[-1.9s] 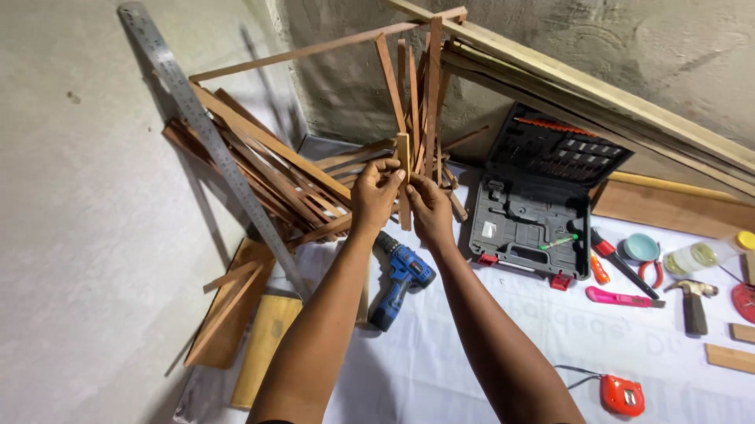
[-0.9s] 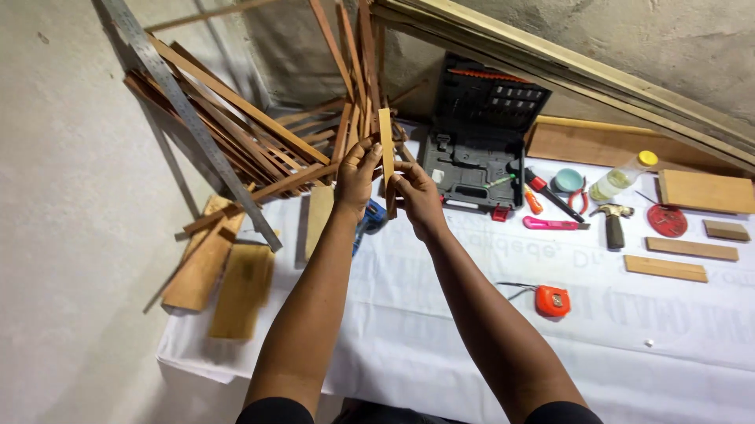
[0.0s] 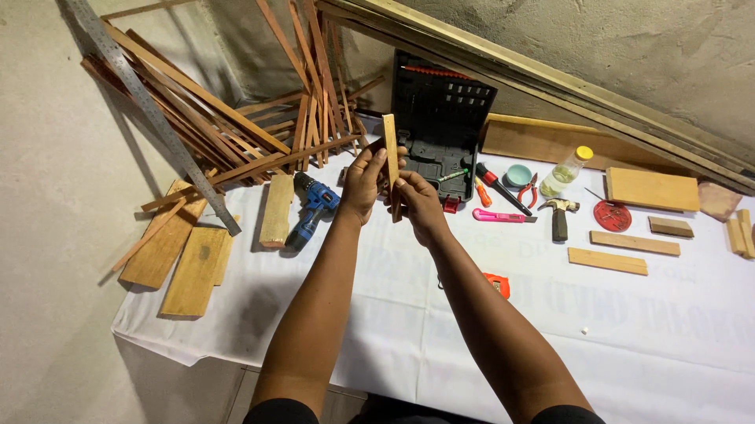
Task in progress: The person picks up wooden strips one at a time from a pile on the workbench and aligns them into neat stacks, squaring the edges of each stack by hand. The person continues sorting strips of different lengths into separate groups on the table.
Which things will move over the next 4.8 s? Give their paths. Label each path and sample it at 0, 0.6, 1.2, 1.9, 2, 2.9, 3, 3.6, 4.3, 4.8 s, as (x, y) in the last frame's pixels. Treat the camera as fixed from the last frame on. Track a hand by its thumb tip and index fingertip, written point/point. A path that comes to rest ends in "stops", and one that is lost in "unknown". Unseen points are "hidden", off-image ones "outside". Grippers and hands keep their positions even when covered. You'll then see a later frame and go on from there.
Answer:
short thin wooden strip: (392, 166) (389, 174) (472, 186) (540, 189) (540, 192) (578, 176) (590, 176) (661, 194) (674, 196) (719, 207)
left hand: (383, 150)/(396, 145) (393, 158)/(393, 154) (468, 170)/(474, 163) (540, 174)/(543, 165) (543, 178)/(543, 169) (557, 175)/(544, 162) (571, 177)/(556, 163) (651, 191)/(634, 188) (663, 195)/(645, 181) (703, 208)/(684, 189)
right hand: (399, 179)/(390, 175) (396, 187)/(391, 181) (479, 196)/(468, 191) (545, 201)/(531, 197) (545, 204)/(531, 201) (614, 190)/(633, 172) (627, 190)/(642, 176) (703, 199)/(700, 196) (715, 211)/(724, 195) outside

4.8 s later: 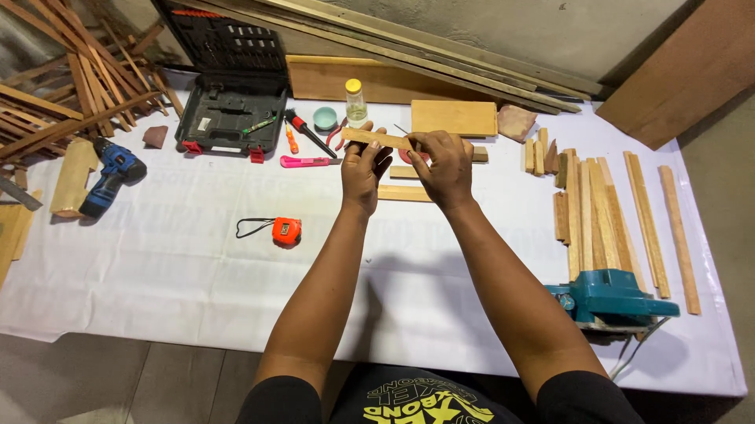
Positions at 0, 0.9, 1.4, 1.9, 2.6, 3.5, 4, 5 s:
short thin wooden strip: (385, 140) (583, 145) (625, 136) (671, 123) (552, 117) (384, 138) (385, 148) (389, 157)
left hand: (375, 143)/(371, 124) (511, 146)/(499, 133) (544, 149)/(535, 143) (588, 154)/(577, 139) (498, 135)/(484, 126) (346, 159)/(342, 158) (354, 171)/(353, 170) (358, 172)/(358, 169)
right hand: (408, 153)/(411, 139) (539, 169)/(543, 158) (568, 171)/(578, 154) (600, 168)/(609, 159) (553, 132)/(553, 126) (425, 154)/(429, 150) (424, 172)/(423, 170) (429, 176)/(431, 172)

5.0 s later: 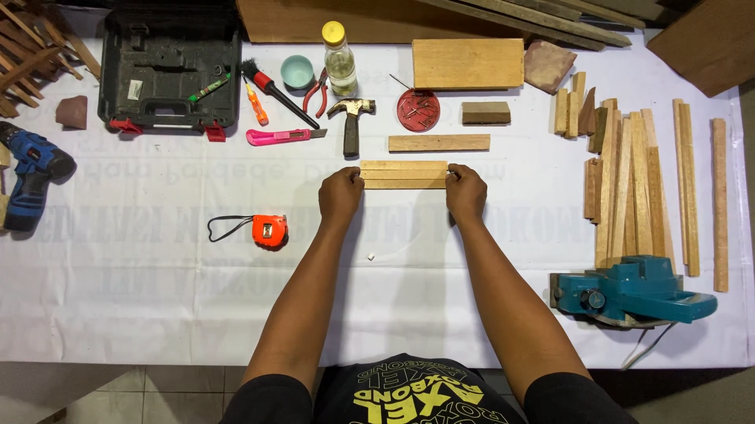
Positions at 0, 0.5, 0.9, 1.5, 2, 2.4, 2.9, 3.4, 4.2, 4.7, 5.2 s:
short thin wooden strip: (405, 184) (404, 184) (400, 202) stops
left hand: (358, 178)/(356, 169) (359, 179)/(357, 172) (362, 184)/(353, 165) (427, 219)/(421, 185) (483, 263)/(479, 232) (429, 260)/(419, 232) (288, 242)/(263, 211) (225, 246)/(193, 218) (61, 230)/(18, 203) (21, 241)/outside outside
right hand: (451, 175)/(451, 166) (449, 176)/(450, 170) (451, 173)/(455, 163) (452, 210)/(460, 191) (508, 252)/(516, 233) (453, 256)/(460, 233) (298, 241)/(301, 217) (223, 246)/(218, 223) (54, 230)/(39, 206) (5, 237)/outside outside

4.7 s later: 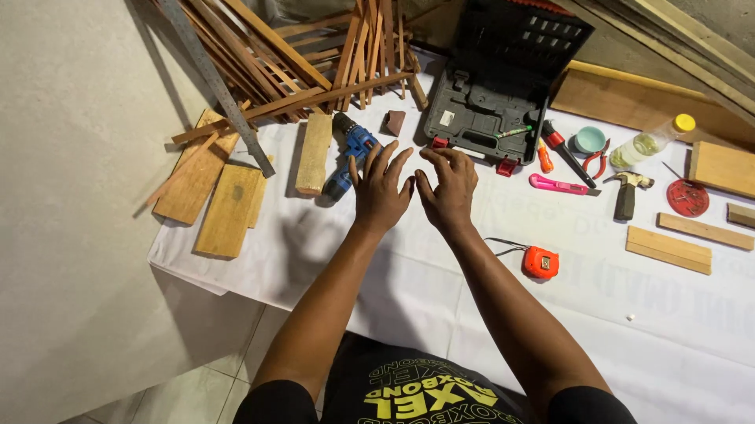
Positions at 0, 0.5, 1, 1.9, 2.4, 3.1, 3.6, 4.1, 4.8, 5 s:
left hand: (410, 181)/(408, 149) (353, 159)/(350, 129) (324, 129)/(320, 100) (319, 32)/(310, 13) (320, 34)/(312, 15) (266, 77)/(257, 54) (277, 127)/(274, 109) (363, 110)/(365, 85) (491, 163)/(494, 144) (515, 184)/(521, 164)
right hand: (417, 174)/(423, 153) (364, 152)/(367, 132) (331, 130)/(335, 110) (331, 35)/(339, 30) (343, 37)/(352, 39) (274, 76)/(275, 67) (280, 122)/(281, 113) (367, 104)/(370, 94) (502, 165)/(509, 155) (530, 182)/(538, 173)

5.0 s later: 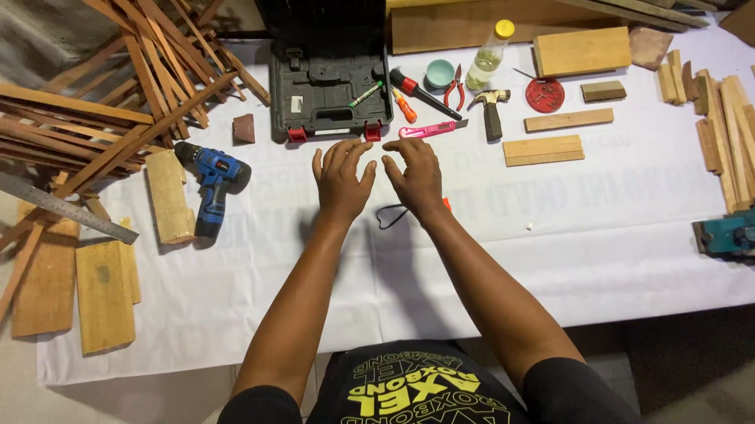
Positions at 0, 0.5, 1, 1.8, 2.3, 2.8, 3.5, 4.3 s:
short thin wooden strip: (544, 158) (544, 158) (496, 144) (491, 148) (460, 148) (441, 146) stops
short wider wooden strip: (541, 146) (541, 146) (498, 132) (491, 135) (459, 136) (438, 135) stops
orange tape measure: (446, 206) (446, 206) (446, 206) (446, 206) (446, 206) (446, 206) (429, 180) (372, 139)
left hand: (374, 165)/(369, 145) (445, 165)/(443, 144) (510, 138)/(508, 117) (496, 146)/(492, 126) (459, 148)/(454, 129) (430, 146)/(430, 132) (429, 156)/(424, 144) (374, 147)/(367, 120)
right hand: (384, 159)/(387, 148) (458, 159)/(460, 149) (525, 133)/(526, 119) (517, 140)/(510, 122) (482, 144)/(476, 127) (457, 139)/(453, 129) (442, 174)/(433, 149) (378, 159)/(371, 126)

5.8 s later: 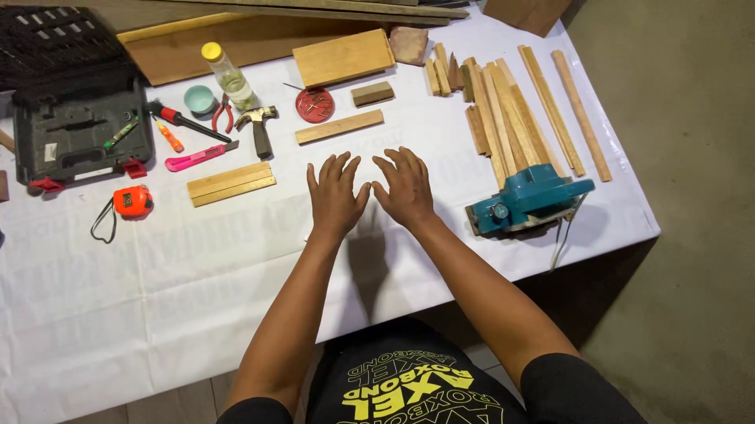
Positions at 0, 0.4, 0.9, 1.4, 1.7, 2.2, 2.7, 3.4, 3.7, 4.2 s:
long golden wooden strip: (549, 110) (549, 110) (549, 110) (549, 110) (573, 79) (572, 82) (564, 85) stops
long pinkish wooden strip: (582, 115) (582, 115) (582, 115) (582, 115) (582, 115) (582, 115) (568, 104) (538, 100) (546, 108) (548, 117)
left hand: (369, 186)/(357, 158) (423, 179)/(418, 148) (506, 120)/(510, 92) (541, 118)/(543, 99) (537, 129)/(537, 112) (537, 128)/(534, 115) (545, 128)/(539, 114) (527, 97)/(524, 98) (525, 106)/(515, 104) (525, 117)/(516, 110)
right hand: (374, 185)/(375, 159) (441, 173)/(445, 150) (531, 103)/(536, 84) (557, 120)/(561, 106) (549, 129)/(550, 111) (556, 120)/(553, 115) (574, 125)/(578, 107) (561, 107)/(566, 94) (556, 122)/(561, 107) (534, 137)/(546, 137)

